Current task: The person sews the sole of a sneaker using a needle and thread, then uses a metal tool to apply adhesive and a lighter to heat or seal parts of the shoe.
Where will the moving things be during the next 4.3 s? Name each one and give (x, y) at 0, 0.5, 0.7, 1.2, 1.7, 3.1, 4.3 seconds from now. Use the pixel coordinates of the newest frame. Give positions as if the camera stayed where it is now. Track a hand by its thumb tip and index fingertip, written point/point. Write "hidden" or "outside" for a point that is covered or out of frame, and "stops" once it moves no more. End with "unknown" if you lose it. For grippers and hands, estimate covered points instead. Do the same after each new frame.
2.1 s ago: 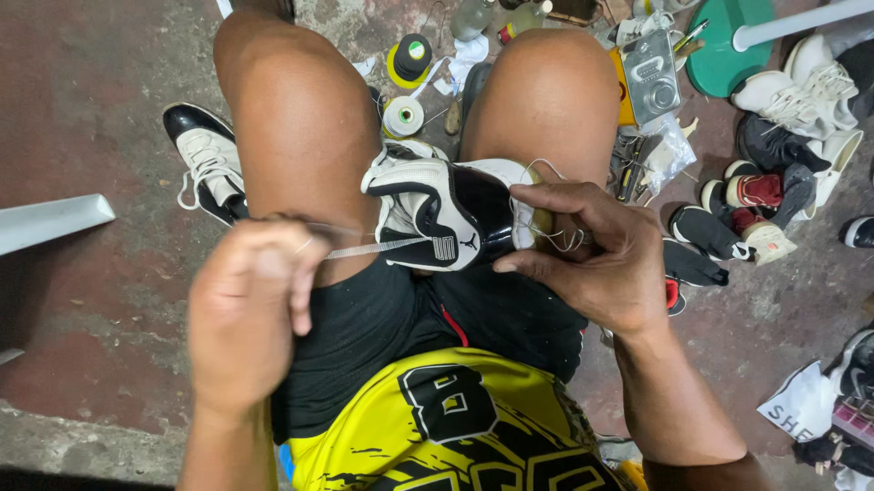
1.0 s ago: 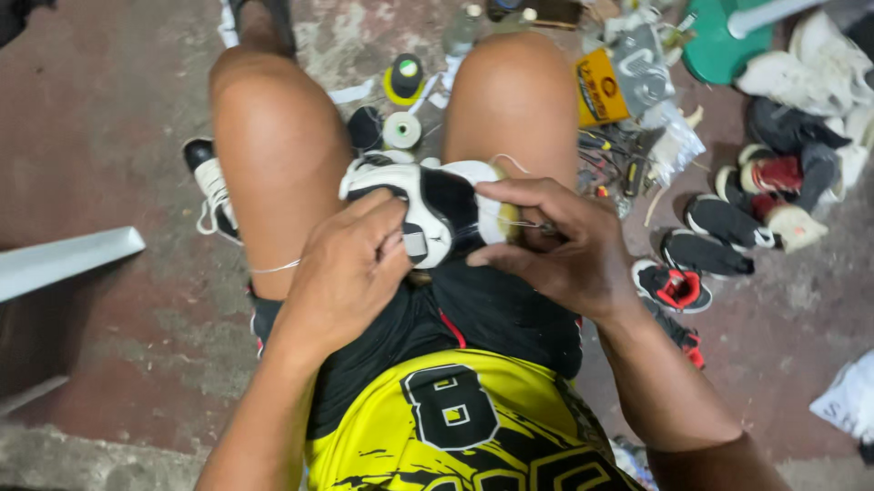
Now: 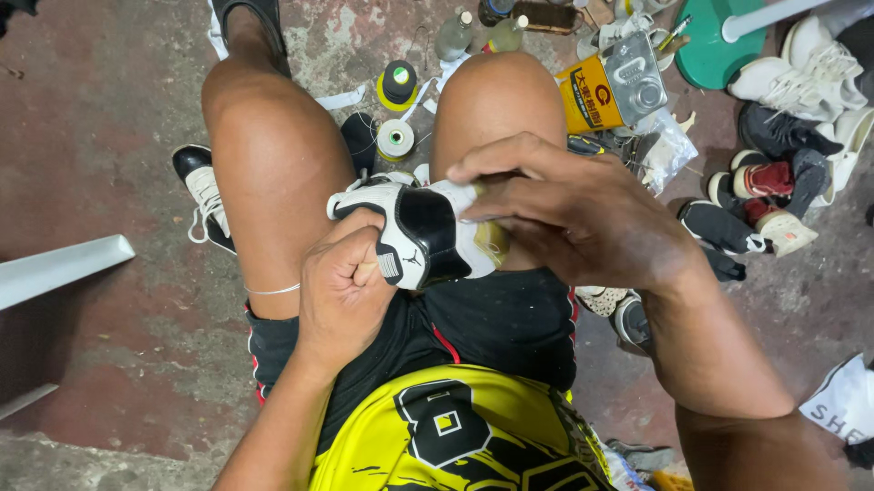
black and white sneaker: (415, 232) (409, 236) (413, 232) (417, 229) (413, 239) (416, 187) (404, 185)
wooden-handled stitching awl: (547, 248) (540, 247) (544, 237) (556, 222) (500, 246) (552, 275) hidden
left hand: (405, 258)/(372, 269) (400, 262)/(380, 264) (399, 266)/(403, 246) (401, 258)/(400, 247) (417, 288)/(393, 293) (428, 232)/(431, 219) (447, 240)/(424, 243)
right hand: (510, 241)/(473, 213) (536, 266)/(528, 246) (539, 256)/(529, 242) (517, 233)/(527, 251) (460, 228)/(480, 234) (522, 264)/(503, 234) (504, 245)/(513, 240)

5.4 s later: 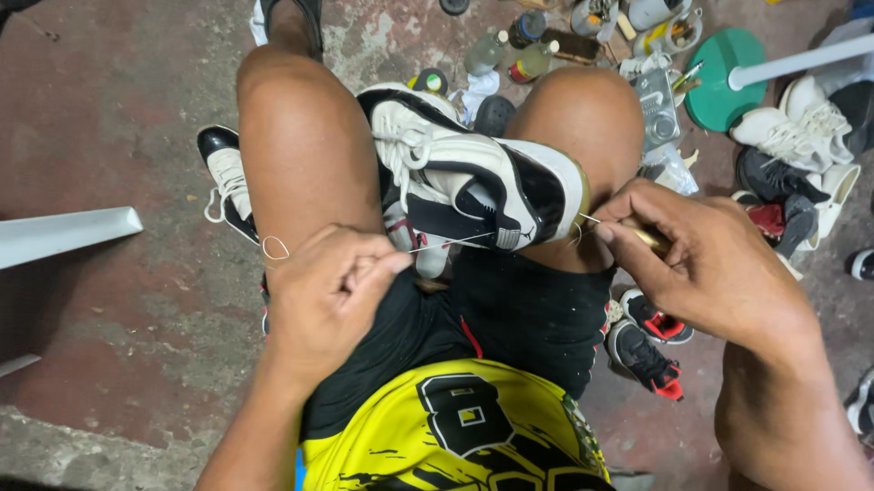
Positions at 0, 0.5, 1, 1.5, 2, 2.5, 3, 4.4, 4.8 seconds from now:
black and white sneaker: (471, 177) (468, 171) (462, 185) (479, 178) (486, 181) (487, 185) (491, 179) (534, 170) (471, 144)
wooden-handled stitching awl: (639, 235) (591, 227) (547, 222) (560, 220) (573, 219) (585, 218) hidden hidden (613, 239)
white sewing thread: (440, 245) (310, 255) (299, 250) (304, 236) (317, 255) (326, 259) (325, 256) (345, 216) (375, 215)
left hand: (402, 259)/(389, 245) (450, 216)/(462, 213) (444, 233)/(471, 228) (454, 224)/(476, 230) (474, 225)/(498, 229) (472, 226)/(484, 226) (476, 217)/(476, 216) (522, 186)/(533, 149) (542, 253)/(602, 136)
right hand: (608, 235)/(605, 227) (588, 232)/(590, 226) (558, 238)/(564, 228) (565, 239)/(583, 231) (564, 237)/(598, 216) (570, 230)/(616, 217) (587, 232)/(617, 211) (537, 239)/(551, 232) (553, 242)/(571, 237)

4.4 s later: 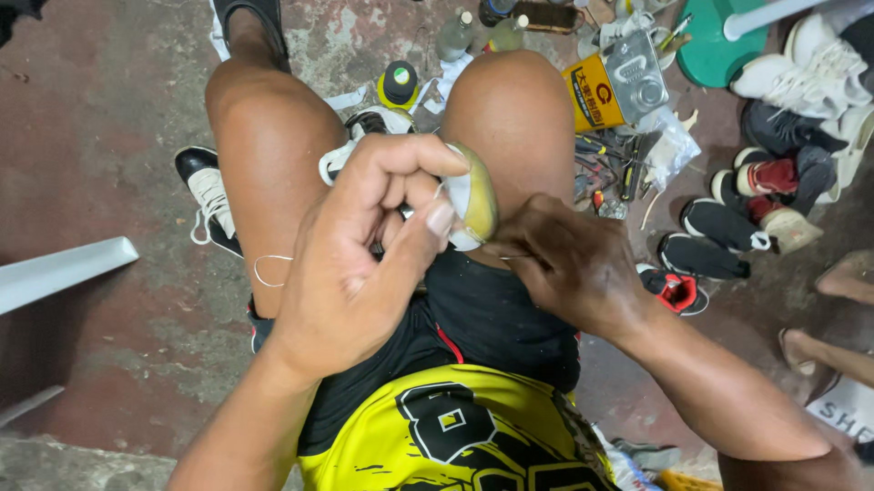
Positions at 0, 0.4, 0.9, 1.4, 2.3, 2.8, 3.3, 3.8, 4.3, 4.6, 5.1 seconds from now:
black and white sneaker: (457, 191) (399, 168) (383, 167) (364, 164) (401, 208) (401, 204) (431, 203) (407, 193) (395, 194) (399, 190) (388, 171)
wooden-handled stitching awl: hidden (562, 245) (593, 146) (599, 192) (524, 222) (531, 212) (543, 218) (563, 201) (573, 209) (570, 174) (493, 150)
white sewing thread: (273, 266) (301, 261) (303, 263) (291, 269) (363, 263) (303, 249) (272, 249) (263, 253) (257, 260) (248, 240) (251, 225)
left hand: (441, 214)/(448, 172) (489, 271)/(519, 148) (501, 282)/(485, 133) (502, 271)/(459, 115) (345, 275)/(310, 319) (166, 266)/(136, 258) (400, 223)/(396, 223) (401, 224)/(396, 226) (394, 237)/(350, 254) (398, 233)/(391, 230) (414, 238)/(398, 237)
right hand: (493, 249)/(505, 241) (502, 255)/(519, 249) (553, 145)/(568, 143) (606, 215)/(589, 172) (453, 249)/(471, 181) (466, 245)/(482, 181) (469, 247)/(487, 177) (524, 253)/(559, 94) (527, 219)/(541, 216) (552, 178)/(537, 202) (468, 155)/(481, 175)

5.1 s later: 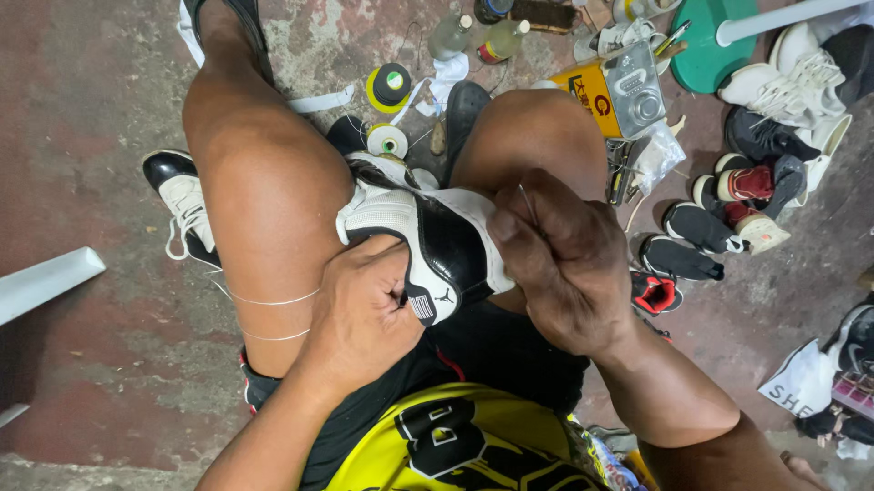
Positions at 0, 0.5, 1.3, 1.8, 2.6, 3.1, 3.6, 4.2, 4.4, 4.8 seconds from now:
black and white sneaker: (423, 239) (427, 239) (430, 237) (431, 232) (408, 239) (427, 282) (427, 282) (437, 249) (436, 249) (444, 249)
wooden-handled stitching awl: (530, 211) (587, 262) (581, 323) (521, 284) (540, 282) (552, 281) (625, 294) (537, 286) (531, 289) (553, 285)
white sewing thread: (276, 300) (289, 313) (296, 333) (296, 333) (296, 333) (296, 333) (344, 370) (268, 317) (267, 311) (268, 295)
left hand: (434, 286)/(417, 283) (431, 254)/(439, 259) (430, 272)/(432, 271) (439, 279)/(425, 280) (459, 275)/(408, 297) (153, 351)/(137, 326) (316, 339)/(335, 337) (411, 276)/(405, 295) (420, 294)/(443, 299) (425, 278)/(463, 278)
right hand: (504, 217)/(513, 234) (597, 220)/(582, 260) (543, 304)/(522, 274) (565, 323)/(538, 287) (511, 290)/(510, 277) (556, 288)/(558, 282) (588, 290)/(581, 273) (571, 312)/(549, 288) (572, 315)/(543, 291) (554, 306)/(567, 301)

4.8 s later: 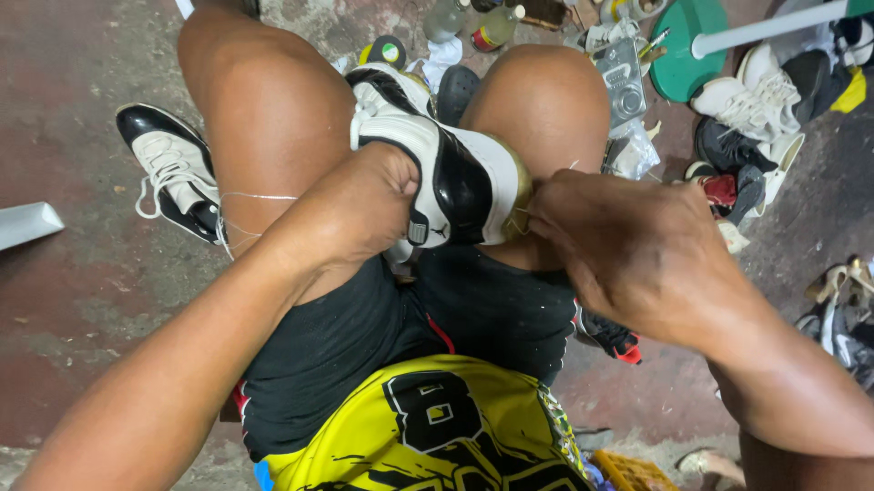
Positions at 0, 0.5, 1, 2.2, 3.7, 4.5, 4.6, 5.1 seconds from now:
black and white sneaker: (440, 166) (451, 184) (431, 192) (500, 120) (472, 98) (426, 164) (424, 163) (439, 172)
wooden-handled stitching awl: (543, 212) (567, 210) (590, 208) (586, 237) (608, 253) (525, 212) (525, 211) (552, 204)
white sewing thread: (257, 199) (277, 230) (267, 236) (316, 203) (330, 192) (307, 250) (329, 234) (358, 213)
left hand: (415, 217)/(453, 217) (421, 224)/(432, 231) (396, 221)/(413, 226) (499, 220)/(553, 140) (528, 249)/(553, 79) (340, 238)/(295, 287) (294, 240)/(253, 303) (285, 219)/(302, 205)
right hand: (544, 229)/(557, 223) (542, 245)/(583, 226) (602, 221)/(694, 238) (546, 258)/(555, 252) (580, 220)/(577, 188) (451, 241)/(480, 178) (458, 236)/(484, 177) (483, 237)/(511, 176)

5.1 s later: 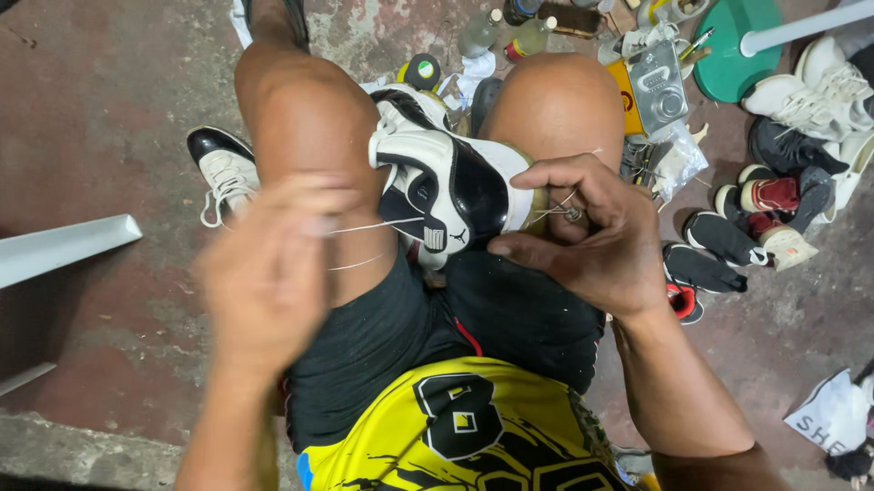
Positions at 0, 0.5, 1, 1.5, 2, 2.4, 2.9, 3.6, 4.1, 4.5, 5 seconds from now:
black and white sneaker: (448, 184) (449, 180) (448, 176) (441, 173) (438, 181) (438, 182) (435, 147) (426, 139) (421, 131) (410, 128) (413, 143)
wooden-handled stitching awl: (568, 211) (572, 200) (594, 192) (619, 196) (541, 160) (552, 151) (655, 189) (570, 263) (517, 216) (506, 221) (551, 226)
white sewing thread: (376, 225) (299, 227) (302, 224) (295, 225) (295, 230) (289, 236) (295, 212) (295, 212) (295, 212) (295, 212) (328, 240)
left hand: (307, 232)/(322, 219) (424, 213)/(410, 214) (434, 209)/(414, 215) (427, 212)/(380, 230) (429, 219)/(421, 215) (403, 232)/(398, 230) (449, 207)/(447, 206) (440, 217)/(439, 207) (446, 220)/(432, 217) (458, 229)/(426, 234) (236, 231)/(252, 248)
right hand: (499, 245)/(526, 184) (511, 254)/(552, 132) (532, 250)/(567, 109) (563, 193)/(574, 199) (517, 161)/(533, 188) (533, 144)/(542, 184) (681, 141)/(624, 153) (533, 245)/(515, 213) (558, 253)/(533, 215) (521, 231)/(526, 227) (526, 223)/(538, 214)

